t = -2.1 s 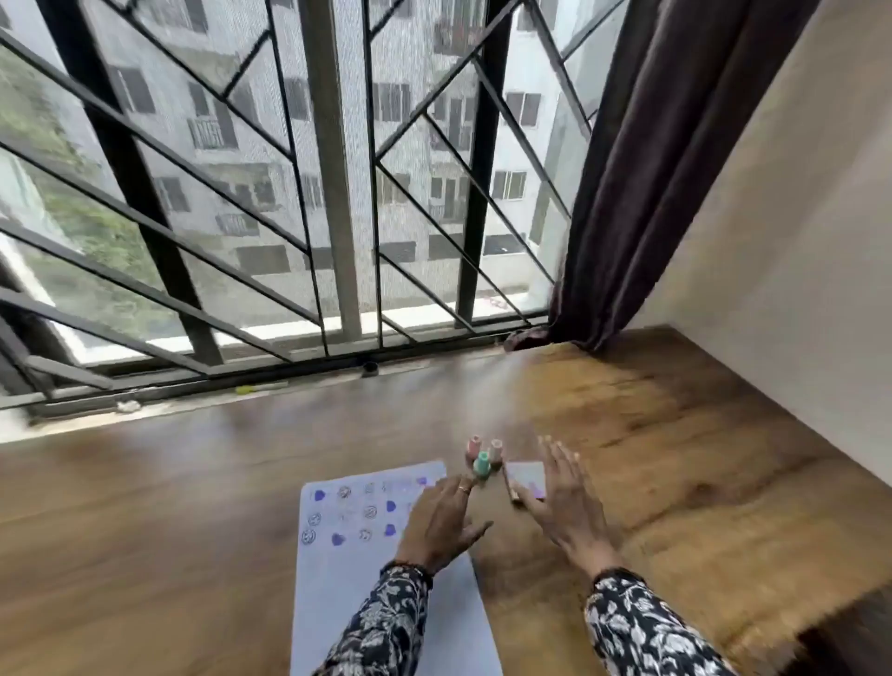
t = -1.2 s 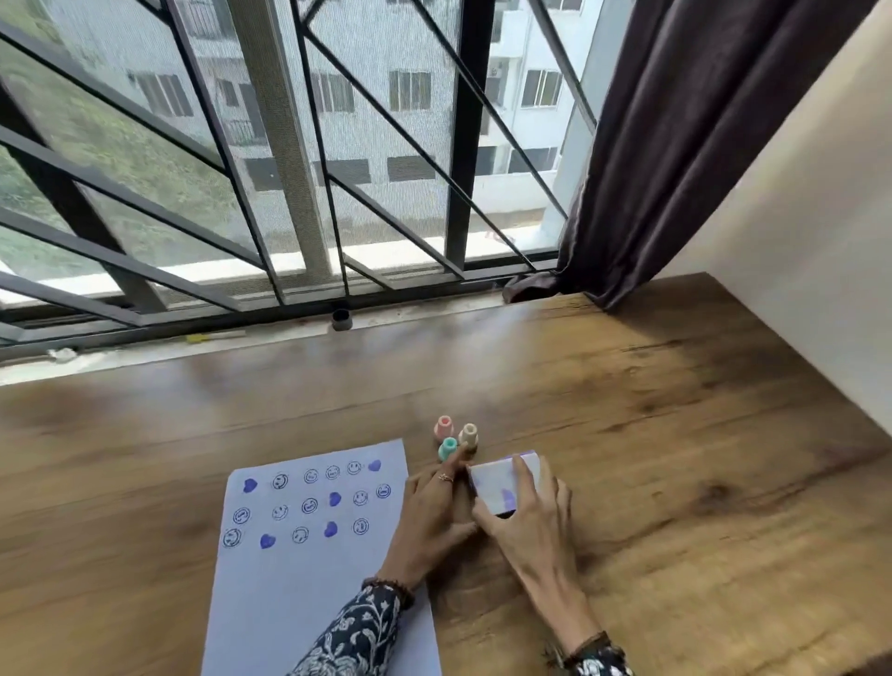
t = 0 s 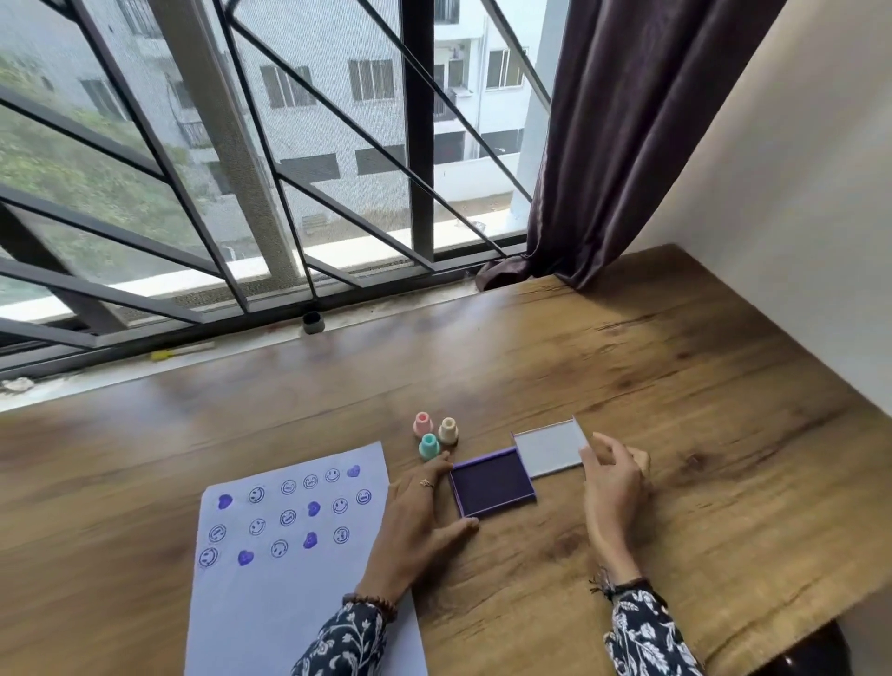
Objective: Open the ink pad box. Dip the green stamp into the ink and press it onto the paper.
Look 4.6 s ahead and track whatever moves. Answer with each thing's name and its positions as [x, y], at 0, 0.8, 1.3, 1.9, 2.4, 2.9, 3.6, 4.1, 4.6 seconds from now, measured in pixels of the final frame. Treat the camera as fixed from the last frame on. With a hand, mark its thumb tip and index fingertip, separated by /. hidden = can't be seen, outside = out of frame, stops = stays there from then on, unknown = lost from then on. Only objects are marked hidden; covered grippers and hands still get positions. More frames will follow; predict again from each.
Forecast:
green stamp: [429, 446] [429, 459] [431, 470] [470, 476] [502, 466] [484, 474] [484, 474] [496, 472] [492, 474]
green stamp cap: hidden hidden [412, 471] [396, 457] [412, 485] hidden hidden hidden hidden
left hand: [481, 519]/[457, 457] [418, 471]/[415, 450] [423, 484]/[419, 460] [397, 461]/[405, 452] [408, 463]/[422, 479] [427, 469]/[446, 469] [502, 439]/[477, 452] [508, 451]/[487, 453] [505, 452]/[490, 456]
right hand: [588, 450]/[591, 437] [416, 461]/[426, 439] [433, 460]/[414, 471] [474, 473]/[466, 471] [505, 463]/[497, 456] [480, 461]/[475, 461] [488, 460]/[487, 457] [494, 463]/[499, 466] [493, 457]/[508, 462]

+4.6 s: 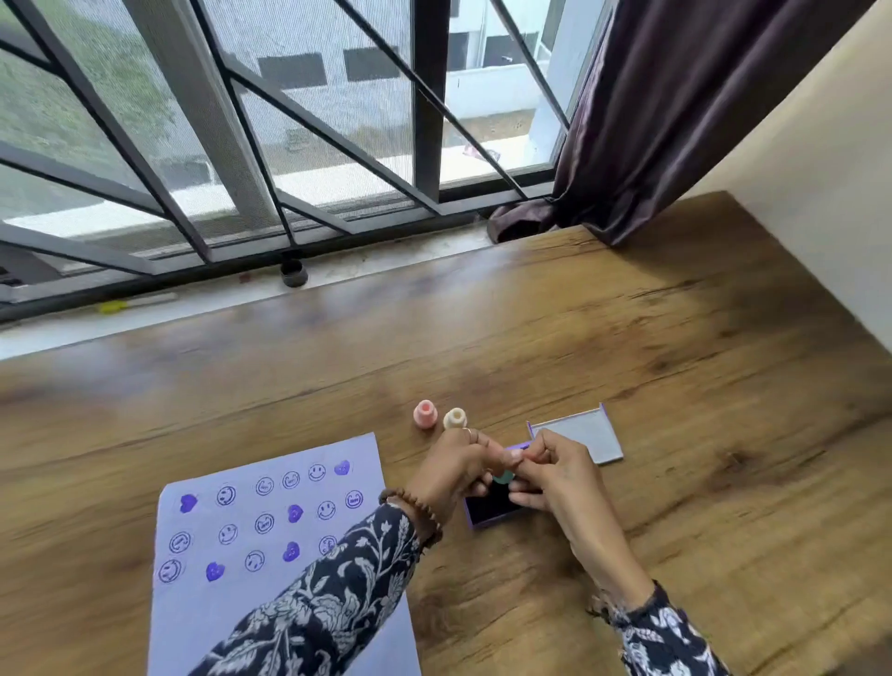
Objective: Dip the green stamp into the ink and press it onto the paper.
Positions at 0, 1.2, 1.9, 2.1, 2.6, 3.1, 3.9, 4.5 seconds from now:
green stamp: [506, 473] [358, 521] [365, 507] [367, 503] [373, 491] [304, 541] [376, 546] [426, 447]
green stamp cap: hidden hidden hidden hidden [292, 541] [276, 559] [354, 565] hidden
left hand: [523, 452]/[507, 458] [288, 636]/[283, 534] [363, 511]/[338, 522] [363, 508]/[336, 520] [284, 506]/[306, 486] [297, 510]/[315, 471] [370, 521]/[365, 467] [412, 435]/[396, 409]
right hand: [508, 456]/[528, 467] [342, 518]/[347, 505] [341, 533]/[348, 526] [357, 532]/[352, 524] [371, 485]/[374, 483] [272, 562]/[250, 553] [376, 548]/[376, 526] [414, 447]/[420, 427]

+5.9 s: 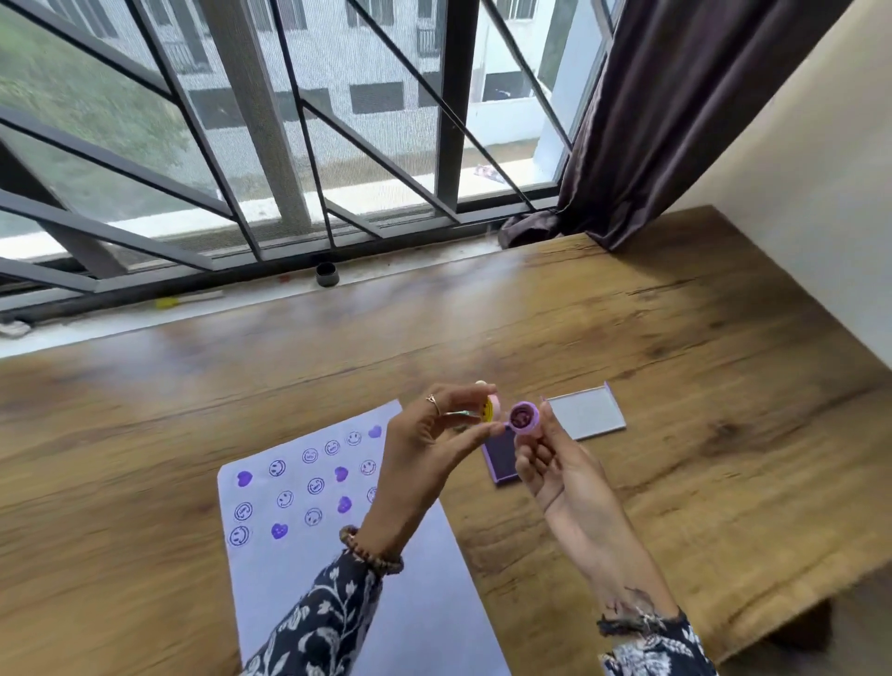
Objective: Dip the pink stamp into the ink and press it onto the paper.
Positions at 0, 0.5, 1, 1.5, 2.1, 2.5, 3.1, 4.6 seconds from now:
pink stamp: [524, 418] [549, 441] [529, 429] [531, 427] hidden hidden [466, 458] [278, 574]
left hand: [504, 428]/[498, 390] [496, 459]/[511, 473] [493, 437]/[502, 455] [532, 416]/[514, 419] [543, 427]/[524, 426] [542, 428]/[528, 426] [387, 488]/[390, 463] [272, 559]/[277, 516]
right hand: [545, 410]/[520, 422] [554, 449]/[549, 431] [529, 423]/[522, 426] [525, 429]/[521, 426] [530, 434]/[542, 440] [532, 432]/[541, 438] [456, 454]/[457, 459] [261, 587]/[263, 581]

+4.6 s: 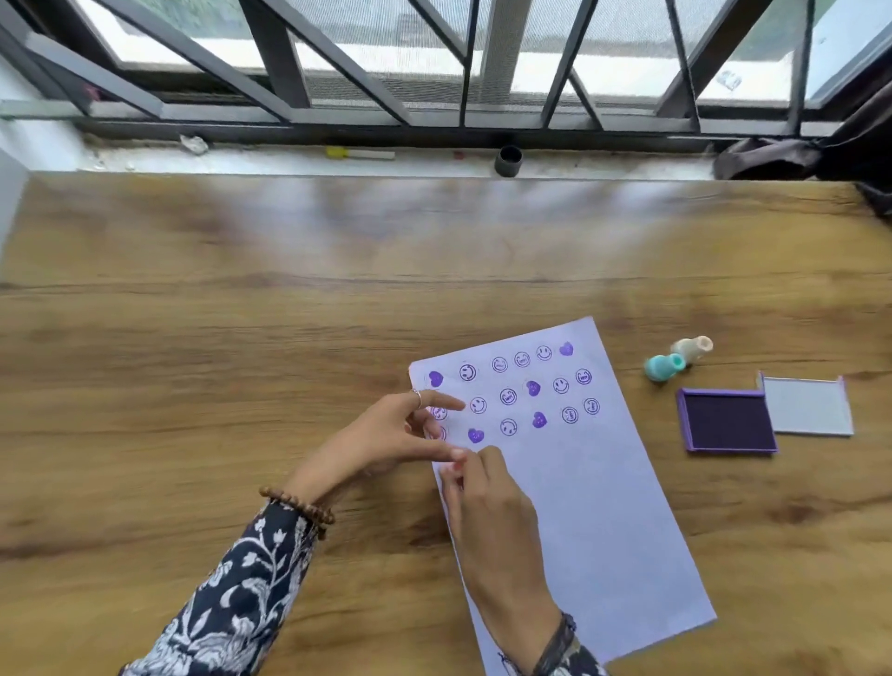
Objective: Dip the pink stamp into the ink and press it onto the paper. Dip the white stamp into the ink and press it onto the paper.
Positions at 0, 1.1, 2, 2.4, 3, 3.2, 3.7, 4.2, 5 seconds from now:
pink stamp: [454, 468] [445, 465] [539, 492] [622, 516] [706, 458] [704, 419] [738, 364] [715, 358] [716, 359]
white stamp: [691, 348] [691, 348] [691, 348] [691, 348] [691, 348] [691, 348] [691, 348] [691, 348] [821, 378]
pink stamp cap: hidden hidden [493, 512] [607, 526] [710, 462] [701, 419] hidden hidden hidden
left hand: [463, 456]/[470, 416] [445, 461]/[456, 432] [501, 500]/[514, 433] [632, 524]/[617, 420] [724, 464]/[761, 394] [706, 431]/[718, 389] [681, 356]/[687, 348] [662, 341]/[669, 337] [831, 398]/[833, 358]
right hand: [445, 478]/[453, 474] [460, 495]/[455, 489] [529, 501]/[531, 487] [624, 540]/[627, 525] [738, 454]/[694, 470] [715, 414]/[702, 418] [748, 359]/[748, 360] [693, 348]/[709, 322] [855, 379]/[809, 378]

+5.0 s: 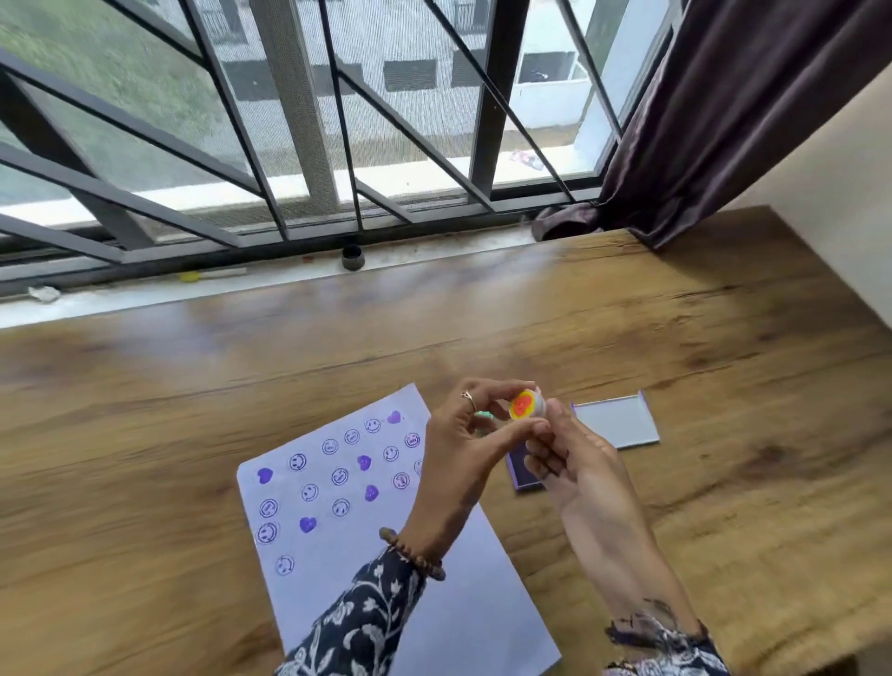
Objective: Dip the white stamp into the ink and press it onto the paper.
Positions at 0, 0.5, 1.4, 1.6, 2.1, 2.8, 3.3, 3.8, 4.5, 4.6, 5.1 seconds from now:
white stamp: [537, 406] [559, 488] [527, 447] [540, 439] [534, 445] [520, 441] [521, 444] [523, 448] [308, 551] [309, 551] hidden
white stamp cap with yellow sticker: [524, 406] [542, 490] [489, 467] [493, 464] hidden hidden hidden hidden hidden hidden [260, 540]
left hand: [547, 421]/[537, 387] [566, 509]/[558, 471] [476, 449]/[503, 469] [483, 444]/[510, 467] [500, 439]/[502, 455] [520, 444]/[511, 441] [509, 447]/[507, 433] [510, 450]/[493, 459] [271, 545]/[273, 515] [271, 544]/[271, 515] [312, 552]/[293, 510]
right hand: [554, 402]/[525, 408] [557, 463]/[525, 495] [526, 434]/[523, 434] [538, 435]/[535, 427] [531, 439]/[531, 424] [524, 447]/[520, 443] [524, 457]/[519, 450] [521, 441]/[528, 444] [301, 545]/[301, 532] [302, 555]/[302, 545] [309, 574]/[302, 551]

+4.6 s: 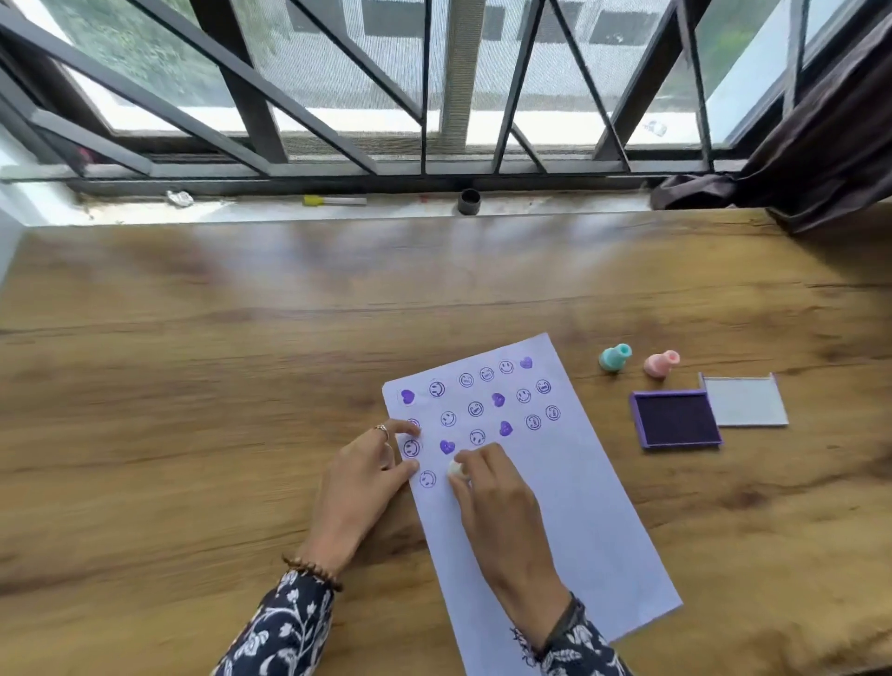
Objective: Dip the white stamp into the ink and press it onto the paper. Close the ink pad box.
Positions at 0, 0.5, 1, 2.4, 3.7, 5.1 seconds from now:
white stamp: [456, 470] hidden hidden [521, 482] [645, 441] [669, 331]
white stamp cap with yellow sticker: hidden [410, 452] hidden [508, 487] [640, 441] hidden
left hand: [417, 458]/[421, 432] [456, 471]/[442, 431] [452, 470]/[445, 436] [497, 467]/[518, 452] [671, 459]/[666, 423] [717, 411]/[737, 366]
right hand: [453, 471]/[450, 463] [452, 490]/[446, 469] [464, 502]/[453, 480] [516, 491]/[518, 474] [659, 439]/[649, 444] [718, 381]/[719, 367]

